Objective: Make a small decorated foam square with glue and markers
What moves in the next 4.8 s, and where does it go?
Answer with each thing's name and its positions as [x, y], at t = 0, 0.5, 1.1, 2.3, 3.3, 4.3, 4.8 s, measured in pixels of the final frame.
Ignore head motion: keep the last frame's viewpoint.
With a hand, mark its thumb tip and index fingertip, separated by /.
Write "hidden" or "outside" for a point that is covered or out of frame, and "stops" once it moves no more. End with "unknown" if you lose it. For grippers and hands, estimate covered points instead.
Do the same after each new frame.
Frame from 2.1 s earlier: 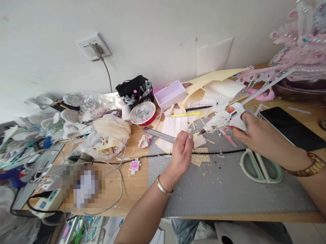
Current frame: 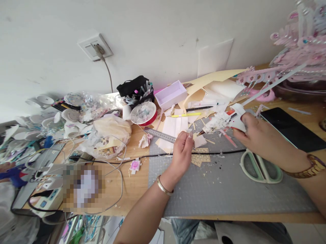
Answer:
white hot glue gun: [230, 119] [234, 113] [234, 114] [240, 119] stops
small beige strip: [194, 135] [193, 135] [197, 136] [216, 144] [209, 137] [212, 139] [213, 140]
left hand: [192, 131]/[190, 146] [192, 132]/[191, 145] [195, 135]/[196, 146] [212, 143]/[214, 155] [199, 147]/[196, 134] [202, 148]/[200, 134] [203, 148]/[200, 134]
right hand: [232, 130]/[242, 128] [232, 128]/[246, 122] [230, 121]/[238, 116] [212, 150]/[212, 148] [211, 137]/[204, 136] [214, 142]/[207, 140] [216, 142]/[212, 141]

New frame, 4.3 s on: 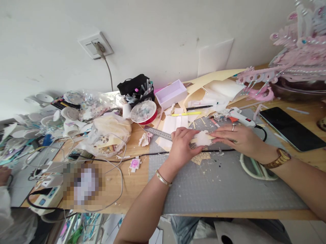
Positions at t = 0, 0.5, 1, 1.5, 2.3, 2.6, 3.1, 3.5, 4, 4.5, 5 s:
left hand: [202, 147]/[200, 133] [203, 147]/[200, 133] [204, 147]/[201, 134] [204, 147]/[201, 133] [206, 145]/[203, 132] [207, 146]/[204, 133] [207, 146]/[204, 133] [206, 146]/[203, 133] [207, 144]/[201, 130] [202, 144]/[197, 128] [210, 151]/[201, 129]
right hand: [214, 140]/[207, 138] [216, 140]/[212, 139] [216, 142]/[213, 140] [216, 142]/[213, 140] [214, 139]/[206, 128] [213, 140]/[207, 130] [213, 140]/[207, 131] [213, 141]/[208, 131] [212, 145]/[206, 132] [211, 147]/[205, 130] [213, 139]/[206, 136]

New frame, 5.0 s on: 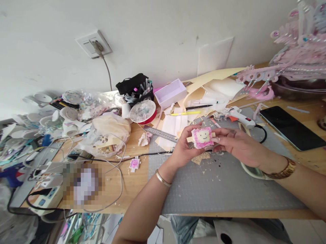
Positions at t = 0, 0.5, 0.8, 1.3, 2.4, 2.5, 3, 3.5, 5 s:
pink and white smiley foam square: [203, 137] [205, 131] [215, 117] [228, 106] [206, 127] [206, 127] [202, 132] stops
small beige strip: [213, 135] [216, 129] [227, 118] [240, 109] [217, 126] [217, 126] [211, 131] stops
left hand: [209, 151]/[200, 129] [199, 134]/[197, 130] [182, 125]/[184, 128] [166, 122]/[170, 130] [184, 138]/[180, 129] [184, 138]/[181, 131] [182, 135]/[179, 127] [161, 121]/[164, 124] [163, 148]/[159, 143]
right hand: [213, 138]/[205, 136] [212, 135]/[210, 131] [222, 122]/[220, 118] [233, 110]/[236, 108] [212, 131]/[211, 125] [211, 131]/[210, 125] [210, 135]/[207, 127] [211, 135]/[207, 124] [212, 135]/[209, 126]

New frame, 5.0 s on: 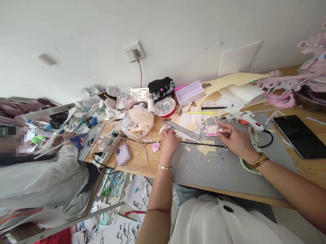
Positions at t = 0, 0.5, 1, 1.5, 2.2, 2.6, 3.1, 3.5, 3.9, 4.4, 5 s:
notched beige foam sheet: hidden hidden hidden hidden [183, 99] [164, 104] [188, 111] [188, 108] [192, 113] [197, 117] [201, 115]
left hand: [178, 138]/[175, 134] [181, 138]/[173, 131] [176, 132]/[173, 131] [174, 117]/[175, 118] [172, 106]/[173, 106] [173, 106]/[173, 108] [177, 110]/[177, 108] [181, 114]/[184, 111] [182, 113]/[185, 110] [182, 115]/[182, 113] [174, 113]/[175, 111]
right hand: [221, 134]/[220, 126] [221, 134]/[220, 126] [221, 134]/[219, 126] [221, 134]/[219, 126] [220, 134]/[218, 126] [220, 134]/[219, 125] [215, 122]/[213, 118] [183, 116]/[187, 113] [183, 114]/[185, 116] [183, 112]/[189, 119] [189, 105]/[193, 113]

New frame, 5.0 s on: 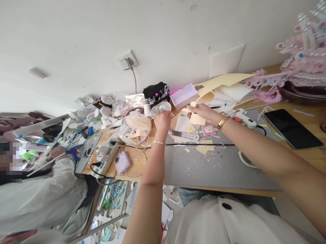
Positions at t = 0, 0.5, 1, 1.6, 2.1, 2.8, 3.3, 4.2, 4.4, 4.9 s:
pale green scissors: [247, 158] [247, 158] [247, 158] [247, 150] [260, 154] [226, 143] [221, 138] [218, 137] stops
notched beige foam sheet: [197, 116] [201, 131] [208, 134] [210, 137] [213, 138] [206, 133] stops
left hand: [170, 116]/[172, 114] [206, 123]/[203, 126] [214, 134]/[211, 132] [215, 134]/[209, 134] [214, 131]/[210, 137] [204, 126]/[202, 132] stops
right hand: [184, 107]/[189, 114] [210, 117]/[200, 122] [249, 151]/[257, 146] [251, 159]/[255, 147] [259, 168]/[249, 152] [220, 151]/[218, 151] [217, 149]/[216, 147] [216, 148]/[218, 149] [216, 148]/[216, 148] [215, 149]/[214, 148]

